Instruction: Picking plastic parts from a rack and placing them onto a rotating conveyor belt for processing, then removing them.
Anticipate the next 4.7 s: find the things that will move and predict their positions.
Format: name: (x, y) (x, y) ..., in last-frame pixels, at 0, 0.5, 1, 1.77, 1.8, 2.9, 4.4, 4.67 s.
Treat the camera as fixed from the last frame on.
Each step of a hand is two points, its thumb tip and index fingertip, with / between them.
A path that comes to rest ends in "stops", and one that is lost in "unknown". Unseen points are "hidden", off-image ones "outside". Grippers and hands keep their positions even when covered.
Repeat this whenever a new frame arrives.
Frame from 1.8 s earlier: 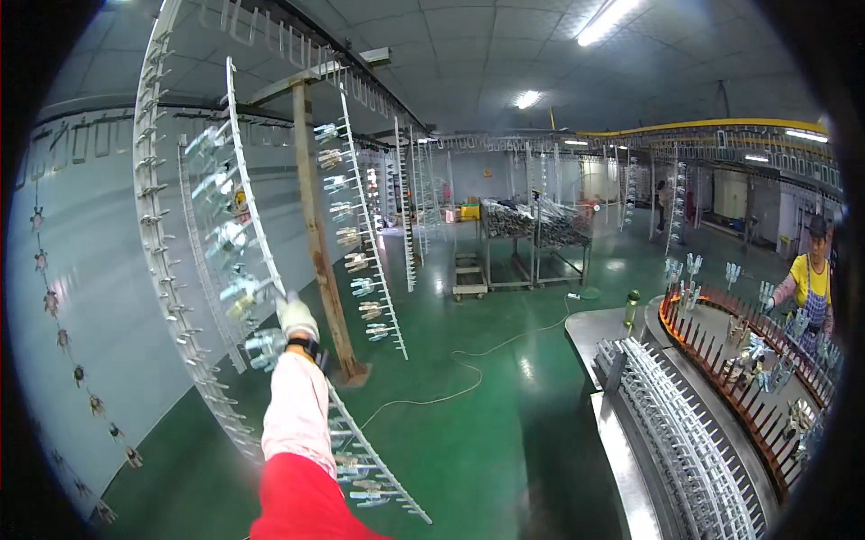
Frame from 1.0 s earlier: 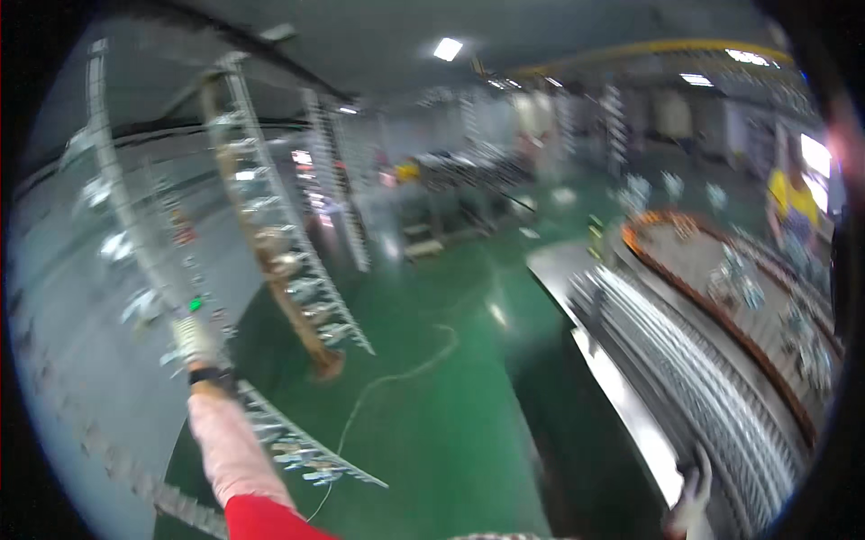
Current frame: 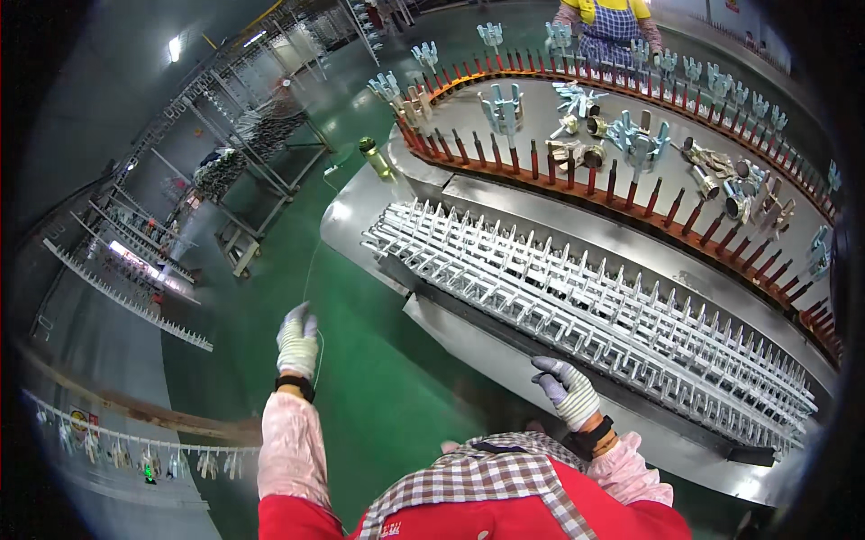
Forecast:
long white peg rack: (554, 308) (554, 308) (578, 331) (618, 346) (619, 343) (641, 402) (651, 402) (651, 402)
beige pronged plastic part: (773, 209) (773, 209) (773, 209) (773, 209) (773, 209) (773, 209) (466, 2) (247, 271)
light blue pronged plastic part: hidden hidden (806, 225) (806, 225) (806, 225) (806, 225) (790, 196) (810, 169)
left hand: (310, 319)/(306, 305) (387, 236)/(384, 223) (416, 223)/(411, 218) (358, 216)/(358, 206) (361, 215)/(361, 206) (363, 288)/(361, 288) (550, 86)/(557, 82) (411, 237)/(419, 208)
right hand: (545, 380)/(540, 365) (539, 365)/(545, 352) (484, 384)/(498, 376) (682, 361)/(670, 337) (686, 360)/(673, 335) (727, 433)/(714, 425) (748, 241)/(759, 227) (774, 190)/(770, 188)

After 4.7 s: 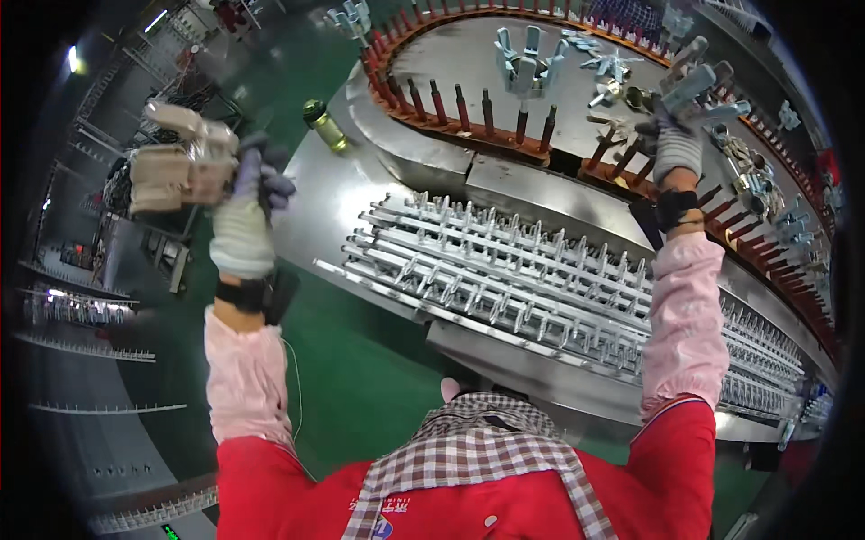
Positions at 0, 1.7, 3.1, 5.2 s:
beige pronged plastic part: (182, 162) (399, 307) stops
light blue pronged plastic part: (696, 88) hidden (543, 370) (543, 370)
light blue pronged plastic part: hidden (663, 132) (606, 346) hidden
beige pronged plastic part: hidden (762, 177) (711, 410) (551, 355)
light blue pronged plastic part: hidden (806, 217) (806, 217) (365, 64)
left hand: (262, 148)/(276, 138) (626, 156)/(613, 145) (602, 386)/(605, 380) (420, 75)/(408, 78)
right hand: (655, 116)/(656, 118) (714, 204)/(723, 192) (689, 409)/(700, 385) (631, 143)/(625, 109)

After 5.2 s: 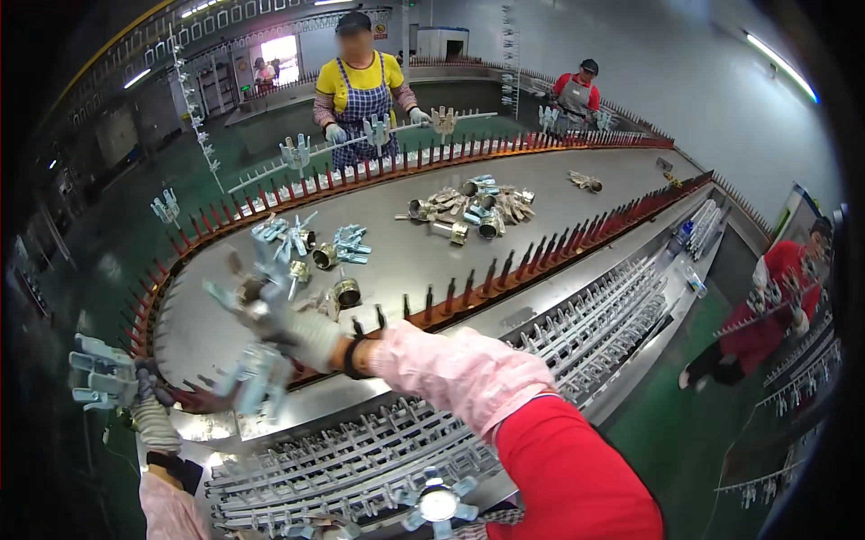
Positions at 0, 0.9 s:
light blue pronged plastic part: (108, 374) (477, 429)
blue and brown pronged plastic part: (253, 294) (688, 292)
light blue pronged plastic part: (257, 378) (735, 312)
left hand: (140, 371)/(138, 369) (614, 397)/(597, 394)
right hand: (280, 347)/(259, 325) (662, 317)/(648, 316)

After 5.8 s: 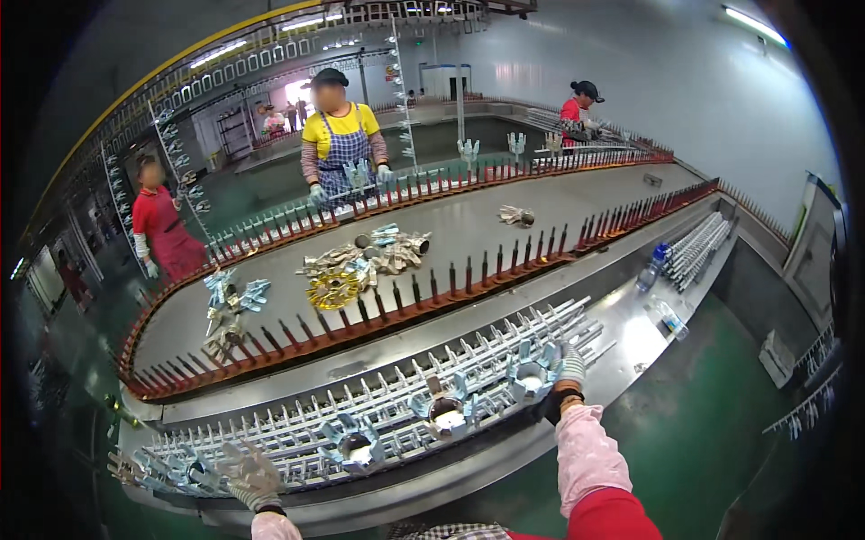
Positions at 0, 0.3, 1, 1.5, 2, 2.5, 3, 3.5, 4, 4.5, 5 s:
long white peg rack: (399, 452) (396, 451) (396, 449) (397, 443) (346, 462) (334, 474) (339, 463) (333, 469) (393, 452) (399, 442) (399, 441)
left hand: (260, 464)/(242, 445) (252, 462)/(235, 444) (254, 465)/(237, 447) (258, 461)/(240, 446) (256, 453)/(260, 442) (235, 471)/(238, 456) (237, 467)/(237, 452) (224, 471)/(231, 452) (252, 465)/(236, 445) (252, 460)/(234, 443) (246, 456)/(234, 442)
right hand: (556, 345)/(559, 346) (555, 342)/(557, 344) (557, 340)/(558, 342) (558, 337)/(560, 336) (576, 338)/(576, 333) (565, 341)/(564, 334) (548, 346)/(562, 334) (541, 356)/(562, 334) (560, 341)/(563, 337) stops

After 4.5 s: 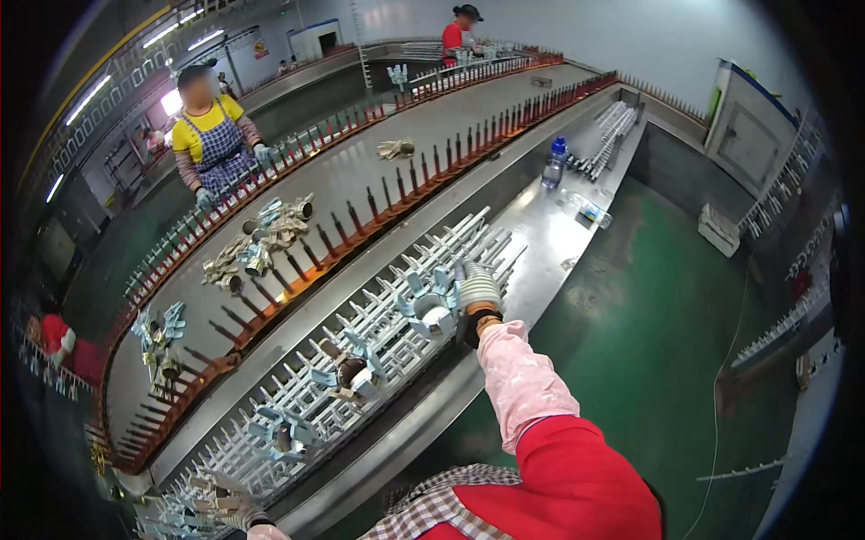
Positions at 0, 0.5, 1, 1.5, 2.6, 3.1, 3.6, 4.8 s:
long white peg rack: (331, 418) (331, 417) (339, 424) (330, 423) (304, 458) (300, 460) (313, 441) (336, 420)
left hand: (227, 483)/(205, 473) (220, 481)/(203, 472) (237, 482)/(214, 470) (227, 488)/(204, 473) (216, 496)/(211, 478) (223, 504)/(220, 485) (255, 455)/(255, 450) (238, 490)/(239, 497)
right hand: (460, 265)/(467, 265) (459, 263)/(467, 264) (468, 267)/(472, 263) (461, 263)/(469, 265) (480, 266)/(482, 254) (465, 270)/(474, 256) (490, 259)/(498, 247) (459, 262)/(463, 263)

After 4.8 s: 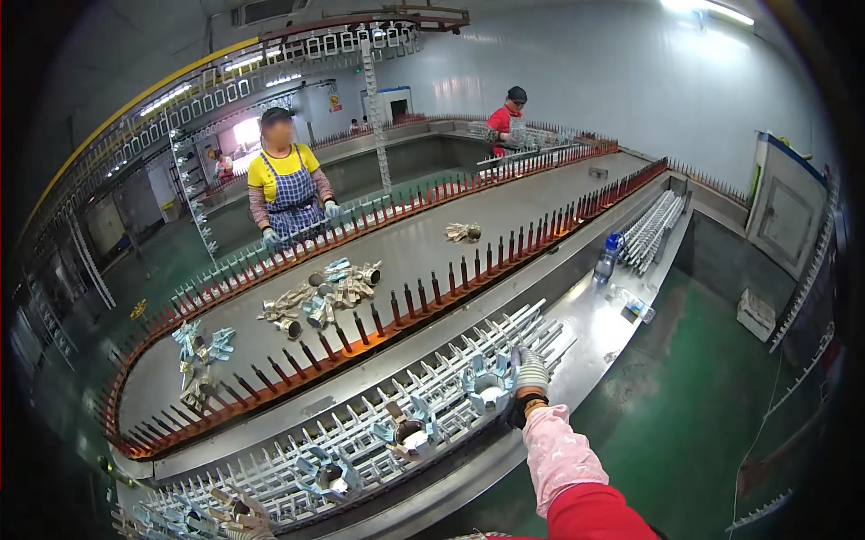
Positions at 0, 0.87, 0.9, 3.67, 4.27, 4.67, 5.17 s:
long white peg rack: (372, 472) (469, 426) (472, 424) (535, 369) (581, 340) (562, 352) (551, 367)
left hand: (245, 509)/(244, 515) (306, 497)/(285, 496) (310, 493)/(289, 492) (428, 425)/(419, 410) (460, 380)/(447, 369) (436, 414)/(422, 403) (389, 472)/(377, 459)
right hand: (517, 350)/(519, 351) (578, 302)/(578, 305) (582, 302)/(582, 305) (620, 275)/(618, 269) (630, 261)/(627, 256) (631, 260)/(629, 255) (627, 269)/(627, 264)

